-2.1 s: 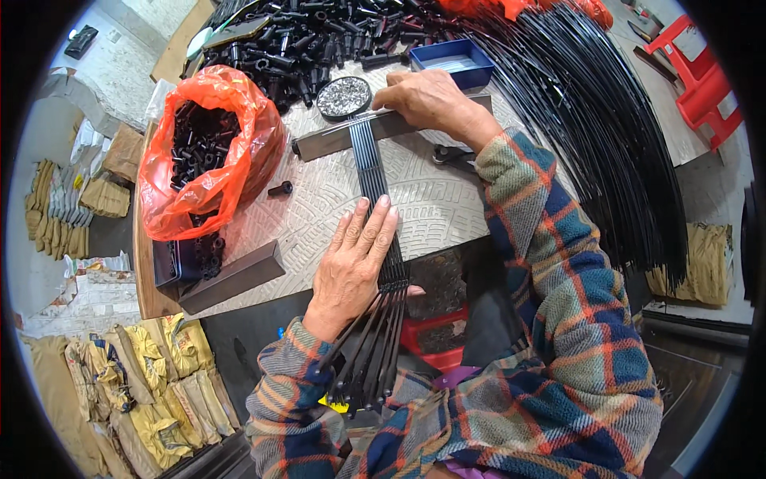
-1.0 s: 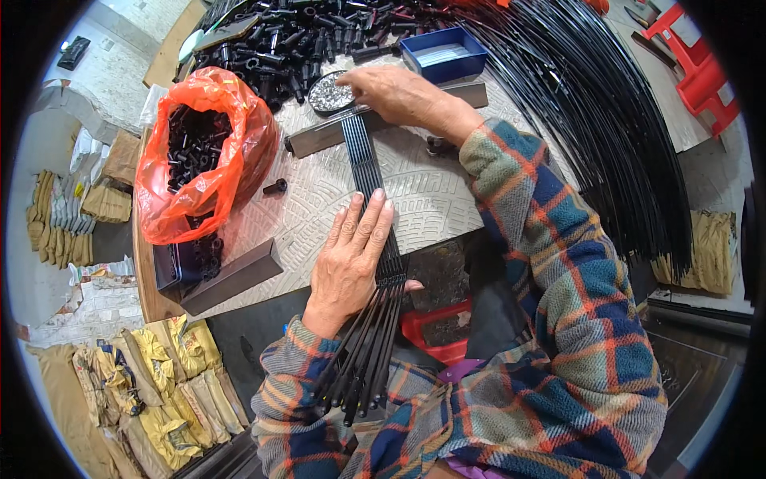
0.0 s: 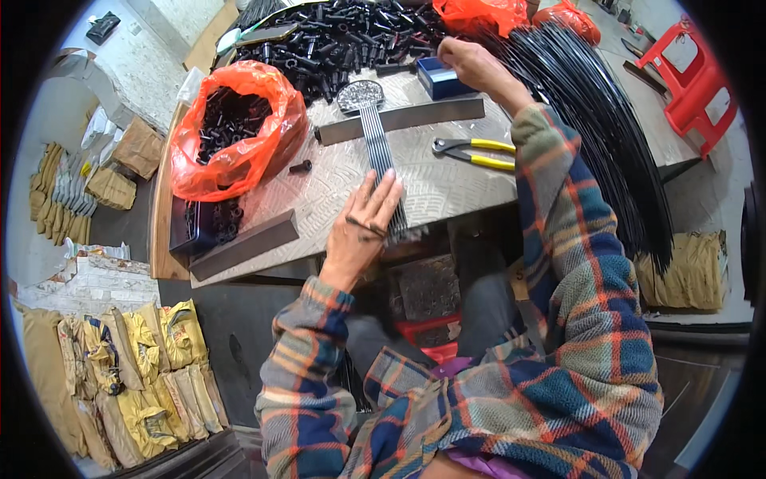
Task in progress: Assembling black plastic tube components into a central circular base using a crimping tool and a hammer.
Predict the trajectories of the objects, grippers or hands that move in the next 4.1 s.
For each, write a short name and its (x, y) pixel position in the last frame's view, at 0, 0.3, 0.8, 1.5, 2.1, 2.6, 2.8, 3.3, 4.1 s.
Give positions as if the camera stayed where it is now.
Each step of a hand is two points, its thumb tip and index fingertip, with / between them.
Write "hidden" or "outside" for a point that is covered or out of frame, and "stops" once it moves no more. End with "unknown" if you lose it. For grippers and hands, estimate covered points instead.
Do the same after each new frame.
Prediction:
bundle of black umbrella ribs: (393, 216) (390, 227) (405, 253) (393, 249) (401, 237) (515, 337) (390, 260) (415, 290) (452, 362)
thin silver wire: hidden hidden hidden hidden hidden hidden hidden (404, 259) (389, 312)
thin silver wire: hidden hidden (431, 183) (411, 214) hidden hidden hidden (398, 258) (387, 307)
left hand: (401, 221)/(398, 184) (415, 233)/(395, 146) (420, 202)/(427, 164) (419, 237)/(409, 192) (413, 240)/(416, 190) (429, 286)/(410, 277) (356, 265)/(333, 244) (432, 327)/(425, 319) (420, 326)/(428, 315)
right hand: (448, 58)/(444, 55) (494, 197)/(481, 186) (469, 199)/(444, 187) (447, 203)/(443, 197) (455, 316)/(458, 318) (670, 435)/(675, 417) (518, 334)/(508, 308) (432, 342)/(430, 339) (467, 372)/(445, 400)

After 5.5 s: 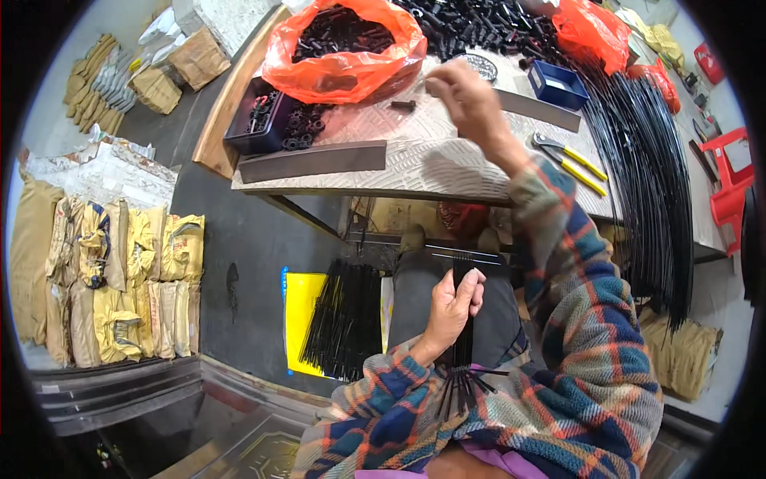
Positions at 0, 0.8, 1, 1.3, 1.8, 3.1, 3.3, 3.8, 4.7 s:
bundle of black umbrella ribs: (462, 341) (465, 343) (473, 345) (484, 357) (499, 361) (506, 362) (505, 364) (500, 365) (491, 368)
short black plastic notch cap: (403, 105) (432, 112) (501, 222) (518, 251) (518, 263) (521, 274) (518, 276) (516, 272) (489, 266)
long black plastic runner tube: hidden hidden (520, 215) (534, 231) (528, 228) (521, 239) (520, 240) (519, 240) (537, 287)
thin silver wire: (464, 257) (465, 258) (482, 254) (495, 269) (514, 282) (522, 297) (523, 295) (521, 284) (491, 280)
thin silver wire: (462, 250) (461, 249) (480, 245) (494, 259) (511, 275) (520, 291) (521, 287) (519, 274) (488, 272)
left hand: (474, 273)/(481, 280) (460, 267)/(478, 275) (463, 261)/(476, 264) (474, 273)/(486, 278) (498, 298)/(499, 288) (508, 312)/(493, 279) (507, 308)/(492, 279) (506, 298)/(495, 281) (489, 297)/(479, 276)
right hand: (430, 85)/(432, 80) (434, 122)/(431, 110) (497, 229)/(487, 215) (511, 243)/(501, 236) (510, 241)/(503, 240) (497, 253)/(512, 255) (492, 254)/(514, 257) (487, 253)/(516, 252) (519, 270)/(507, 265)

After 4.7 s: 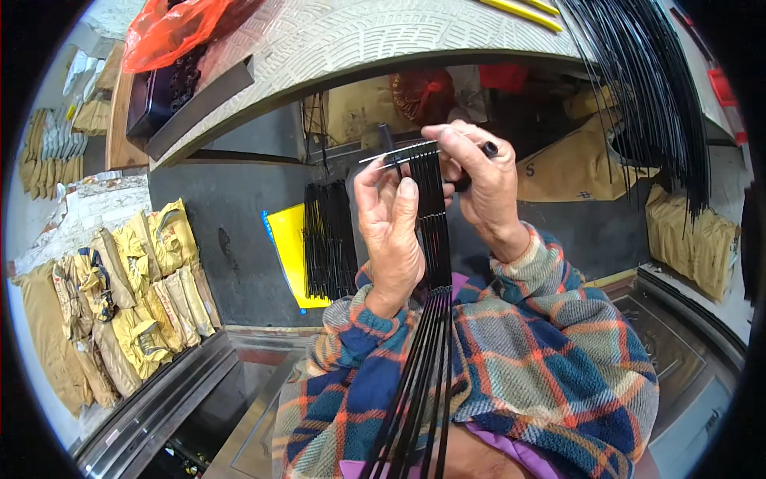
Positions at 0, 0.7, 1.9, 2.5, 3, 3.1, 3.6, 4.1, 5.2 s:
bundle of black umbrella ribs: (438, 278) (436, 277) (437, 284) (436, 282) (419, 295) stops
short black plastic notch cap: (388, 141) (373, 150) (353, 169) (360, 177) (393, 154) (394, 154) (394, 164) (394, 168) hidden
long black plastic runner tube: (481, 156) (448, 177) (438, 199) (432, 191) (499, 130) (464, 73) (378, 117) (373, 121) (356, 141)
thin silver wire: (409, 159) (407, 164) (391, 180) (383, 188) (414, 169) (415, 168) (414, 172) (411, 174) (399, 171)
thin silver wire: (401, 150) (400, 155) (387, 172) (382, 178) (410, 162) (411, 162) (411, 166) (407, 168) (394, 167)
left hand: (410, 182)/(394, 158) (377, 185)/(365, 163) (359, 198)/(353, 173) (361, 206)/(362, 175) (392, 187)/(391, 150) (394, 188)/(390, 156) (393, 188)/(390, 163) (396, 190)/(384, 160) (369, 201)/(366, 169)
right hand: (445, 137)/(428, 135) (403, 193)/(397, 184) (390, 203)/(384, 186) (387, 214)/(380, 199) (561, 75)/(497, 87) (532, 28)/(443, 59) (375, 139)/(339, 97) (383, 144)/(339, 89) (392, 196)/(422, 106)

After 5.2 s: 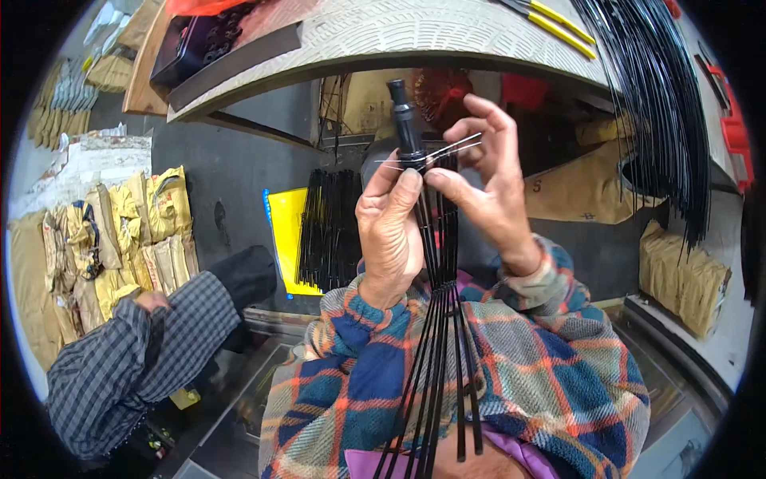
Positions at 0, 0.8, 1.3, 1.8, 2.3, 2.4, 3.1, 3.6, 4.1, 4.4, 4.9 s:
bundle of black umbrella ribs: (442, 283) (538, 341) (530, 333) (506, 287) (381, 255) (367, 256) (414, 276) (428, 288) (441, 294) (421, 292) (406, 300)
long black plastic runner tube: (405, 120) (474, 204) (452, 192) (483, 169) (389, 194) (367, 201) (360, 206) (366, 221) (374, 230) (377, 249) (372, 266)
thin silver wire: (440, 156) (512, 240) (498, 224) hidden hidden hidden hidden hidden hidden hidden hidden
thin silver wire: (437, 151) (510, 233) (493, 218) hidden hidden hidden hidden hidden hidden hidden hidden
left hand: (409, 178)/(408, 148) (483, 267)/(492, 218) (461, 261)/(478, 215) (379, 354)/(463, 195) (430, 250)/(398, 202) (411, 246)/(382, 208) (400, 258)/(375, 218) (396, 263)/(385, 232) (415, 282)/(399, 240) (418, 295)/(407, 237) (419, 316)/(419, 253)
right hand: (430, 178)/(469, 101) (510, 266)/(502, 254) (493, 259)/(473, 246) (505, 254)/(503, 243) (439, 248)/(453, 222) (430, 254)/(438, 233) (422, 251)/(418, 232) (431, 266)/(435, 250) (437, 269)/(429, 254) (436, 288)/(446, 268) (436, 284)/(438, 263)

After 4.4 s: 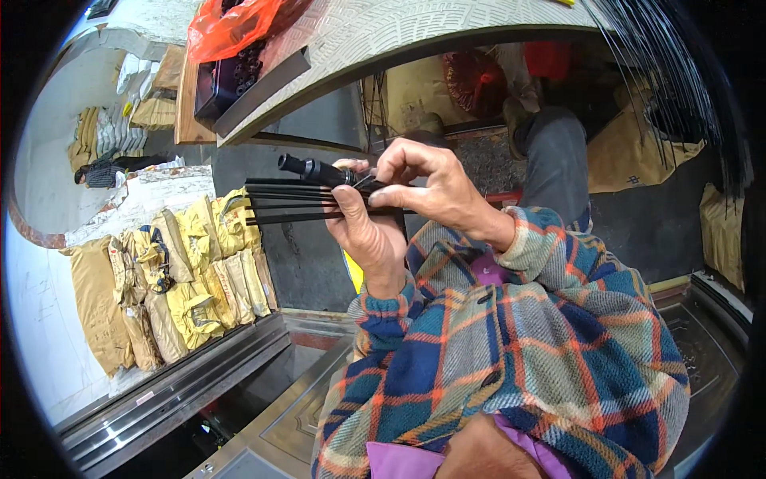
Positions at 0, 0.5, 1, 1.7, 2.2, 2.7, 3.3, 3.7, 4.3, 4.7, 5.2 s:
bundle of black umbrella ribs: (359, 201) (345, 205) (329, 217) (347, 211) (380, 162) (400, 207) (446, 236) (419, 192) (436, 194) (429, 247) (408, 248)
yellow-handled pliers: outside outside outside outside outside (473, 144) (497, 149) (502, 164) (509, 179) (532, 245) (518, 235)
long black plastic runner tube: (317, 171) (315, 182) (320, 204) (345, 192) (392, 145) (416, 206) (457, 232) (430, 195) (451, 186) (455, 242) (431, 232)
left hand: (338, 191)/(343, 165) (336, 203)/(348, 172) (331, 233)/(359, 188) (403, 187)/(374, 170) (436, 152)/(421, 145) (452, 205)/(430, 193) (474, 243)/(465, 203) (450, 200)/(436, 180) (456, 203)/(442, 173) (474, 273)/(491, 215) (473, 269)/(476, 205)
right hand: (377, 201)/(384, 186) (377, 198)/(375, 183) (379, 217)/(384, 196) (384, 194)/(381, 164) outside (525, 135)/(493, 114) (531, 108)/(482, 119) (519, 141)/(505, 136) (531, 162)/(525, 162) (575, 289)/(529, 248) (564, 267)/(523, 222)

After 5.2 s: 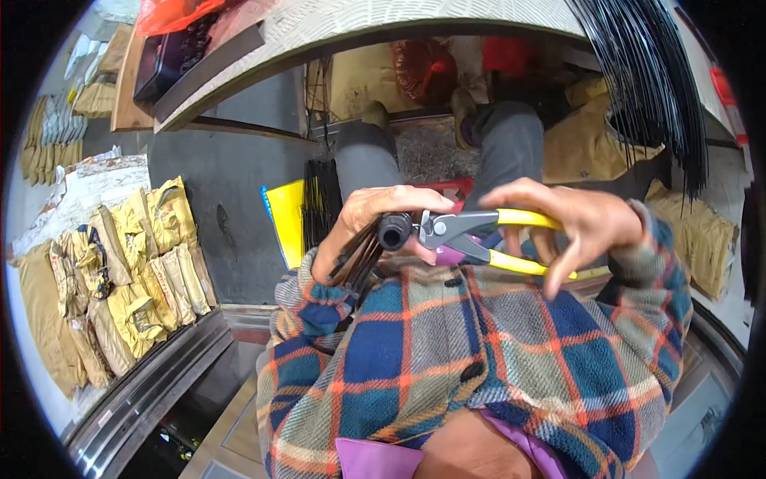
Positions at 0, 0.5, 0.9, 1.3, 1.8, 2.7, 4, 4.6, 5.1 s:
bundle of black umbrella ribs: (369, 249) (365, 236) (357, 227) (337, 224) (316, 233) (311, 224) (305, 226) (321, 200) (291, 161)
yellow-handled pliers: (493, 237) (475, 203) (457, 187) (451, 176) (396, 126) (444, 162) (443, 168) (434, 173) (375, 208)
long black plastic runner tube: (394, 231) (389, 216) (379, 205) (353, 204) (311, 211) (302, 211) (319, 207) (327, 165) (312, 125)
left hand: (440, 270)/(443, 202) (437, 262)/(430, 184) (434, 240)/(414, 174) (406, 243)/(373, 132) (381, 194)/(327, 139) (374, 194)/(330, 122) (392, 224)/(379, 162) (313, 205)/(372, 137) (283, 160)/(356, 139)
right hand: (537, 269)/(494, 221) (521, 224)/(496, 182) (515, 194)/(491, 167) (448, 224)/(456, 213) (378, 205)/(380, 169) (442, 134)/(417, 113) (483, 166)/(463, 144) (494, 200)/(475, 176) (440, 227)/(439, 244)

